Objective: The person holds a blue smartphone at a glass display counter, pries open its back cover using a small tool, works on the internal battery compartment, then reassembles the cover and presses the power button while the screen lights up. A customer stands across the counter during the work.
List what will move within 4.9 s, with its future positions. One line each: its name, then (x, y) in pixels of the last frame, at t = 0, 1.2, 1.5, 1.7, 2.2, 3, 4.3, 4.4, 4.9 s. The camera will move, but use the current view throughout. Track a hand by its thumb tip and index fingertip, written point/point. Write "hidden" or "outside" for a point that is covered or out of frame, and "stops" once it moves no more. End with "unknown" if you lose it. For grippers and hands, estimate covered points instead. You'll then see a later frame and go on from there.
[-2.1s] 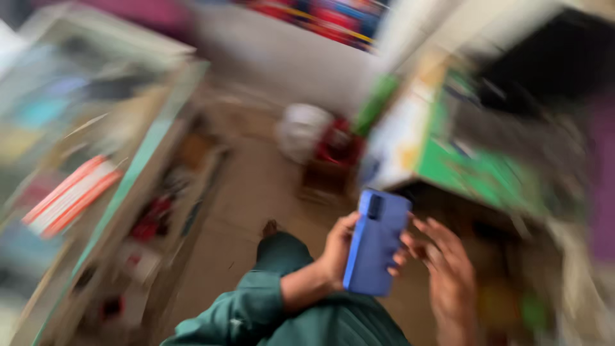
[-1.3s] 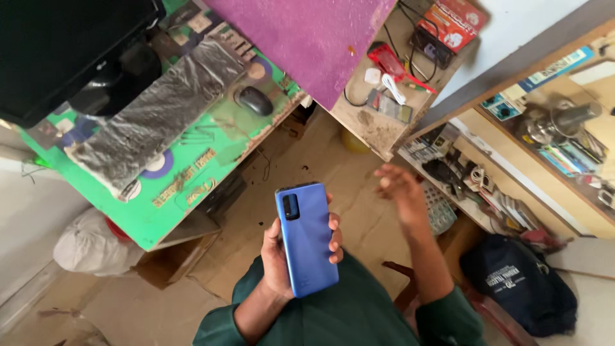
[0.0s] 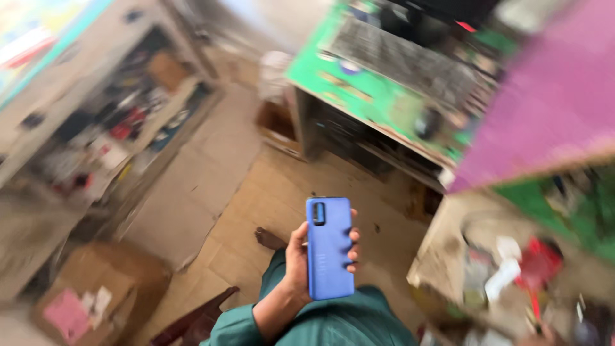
blue smartphone: (330, 248) (18, 127) outside outside outside (23, 40) (34, 42) stops
small green-handled screwdriver: hidden outside outside outside outside outside (3, 12) stops
left hand: (306, 220)/(352, 212) outside/(5, 99) outside outside outside (4, 55)/outside (39, 65)/outside stops
right hand: (541, 303)/(556, 296) (45, 127)/(48, 107) (9, 91)/(4, 67) (10, 67)/(4, 44) outside (49, 43)/(30, 31) (59, 40)/(36, 29) stops

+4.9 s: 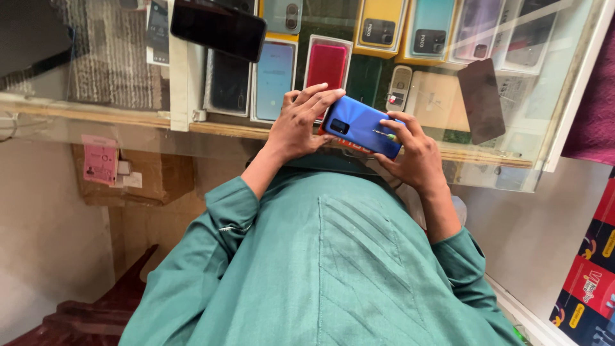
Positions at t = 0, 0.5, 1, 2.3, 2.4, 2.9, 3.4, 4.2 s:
small green-handled screwdriver: (391, 136) (398, 136) (393, 130) (367, 117) (367, 117) hidden hidden (363, 114)
right hand: (375, 157)/(383, 123) (375, 153)/(387, 119) (397, 135)/(389, 121) (359, 121)/(375, 116) (359, 119)/(376, 116) (359, 119)/(367, 114) (361, 120)/(358, 112) (354, 118)/(367, 100)

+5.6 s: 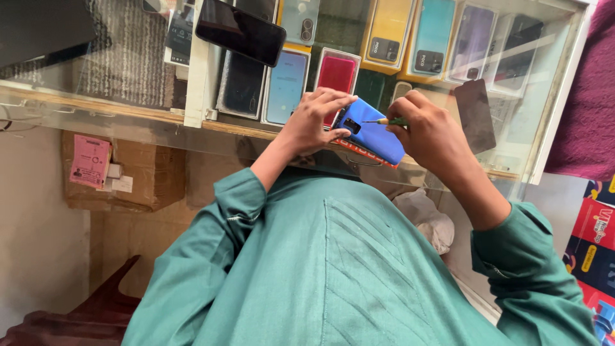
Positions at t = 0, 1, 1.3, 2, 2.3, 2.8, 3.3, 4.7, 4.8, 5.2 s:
small green-handled screwdriver: (388, 121) hidden hidden hidden (362, 119) (364, 122) (364, 121) (355, 132) stops
left hand: (347, 139)/(355, 95) (339, 143)/(350, 92) (340, 142)/(350, 90) (337, 143)/(352, 90) (336, 142)/(350, 90) (335, 141)/(350, 88) (337, 142)/(351, 88) (334, 138)/(349, 82) stops
right hand: (386, 128)/(393, 118) (359, 132)/(363, 129) (356, 131)/(352, 115) (361, 123)/(347, 112) (361, 124)/(352, 95) (355, 129)/(361, 106) (353, 128)/(367, 112) (351, 139)/(355, 130) stops

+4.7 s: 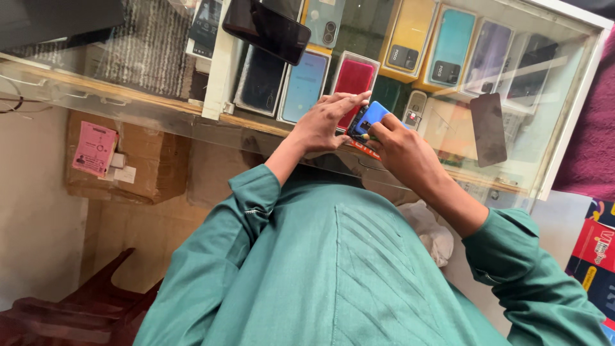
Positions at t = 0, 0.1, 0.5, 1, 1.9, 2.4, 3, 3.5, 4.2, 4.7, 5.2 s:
blue smartphone: (382, 130) (383, 129) (383, 129) (392, 129) (393, 129) (394, 128) (390, 128) (393, 123) (393, 124) stops
left hand: (348, 143)/(370, 88) (348, 144)/(370, 89) (349, 143)/(370, 88) (348, 140)/(371, 87) (349, 132)/(373, 95) (350, 131)/(376, 91) (351, 138)/(374, 91) (355, 126)/(382, 85) (353, 132)/(373, 87) stops
right hand: (368, 145)/(373, 136) (368, 145)/(370, 135) (367, 144)/(372, 133) (370, 145)/(372, 138) (357, 141)/(360, 138) (359, 141)/(362, 139) (361, 133)/(364, 129) (357, 135)/(358, 127) (357, 132)/(357, 128) (354, 131)/(357, 110) (353, 132)/(363, 119)

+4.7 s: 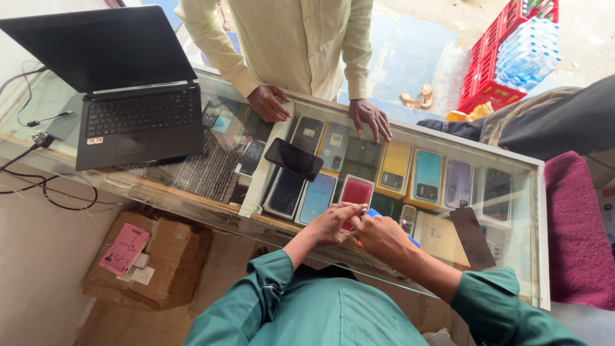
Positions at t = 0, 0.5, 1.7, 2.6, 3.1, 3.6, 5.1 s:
small green-handled screwdriver: hidden hidden hidden hidden (380, 240) (380, 243) (390, 260)
left hand: (356, 237)/(371, 202) (359, 238)/(370, 202) (357, 241)/(368, 196) (358, 242)/(367, 200) (359, 249)/(367, 220) (357, 242)/(357, 237) (356, 253)/(364, 219)
right hand: (358, 235)/(360, 219) (357, 236)/(364, 226) (361, 241)/(360, 224) (368, 240)/(364, 229) (379, 246)/(377, 237) (376, 246)/(380, 238) (384, 261)/(391, 257)

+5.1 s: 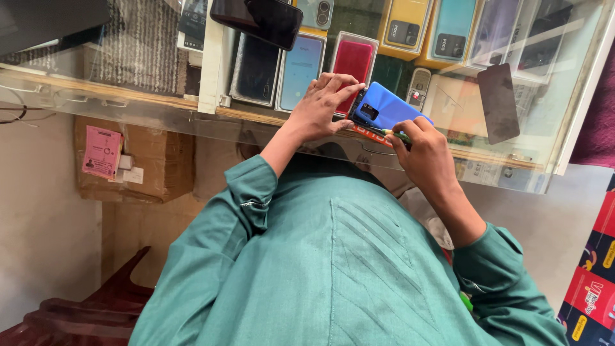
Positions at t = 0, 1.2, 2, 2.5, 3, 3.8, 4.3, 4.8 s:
small green-handled screwdriver: (394, 135) hidden hidden hidden hidden hidden (398, 143) (404, 154)
left hand: (352, 128)/(362, 84) (347, 126)/(363, 79) (348, 122)/(363, 77) (330, 112)/(327, 101) (345, 145)/(342, 137) (345, 130)/(344, 126) (357, 139)/(358, 127) (342, 129)/(344, 123)
right hand: (387, 136)/(395, 130) (373, 130)/(365, 119) (374, 127)/(366, 113) (390, 127)/(381, 118) (381, 142)/(374, 130) (375, 148)/(385, 136) (398, 149)/(401, 140) (401, 156)/(409, 151)

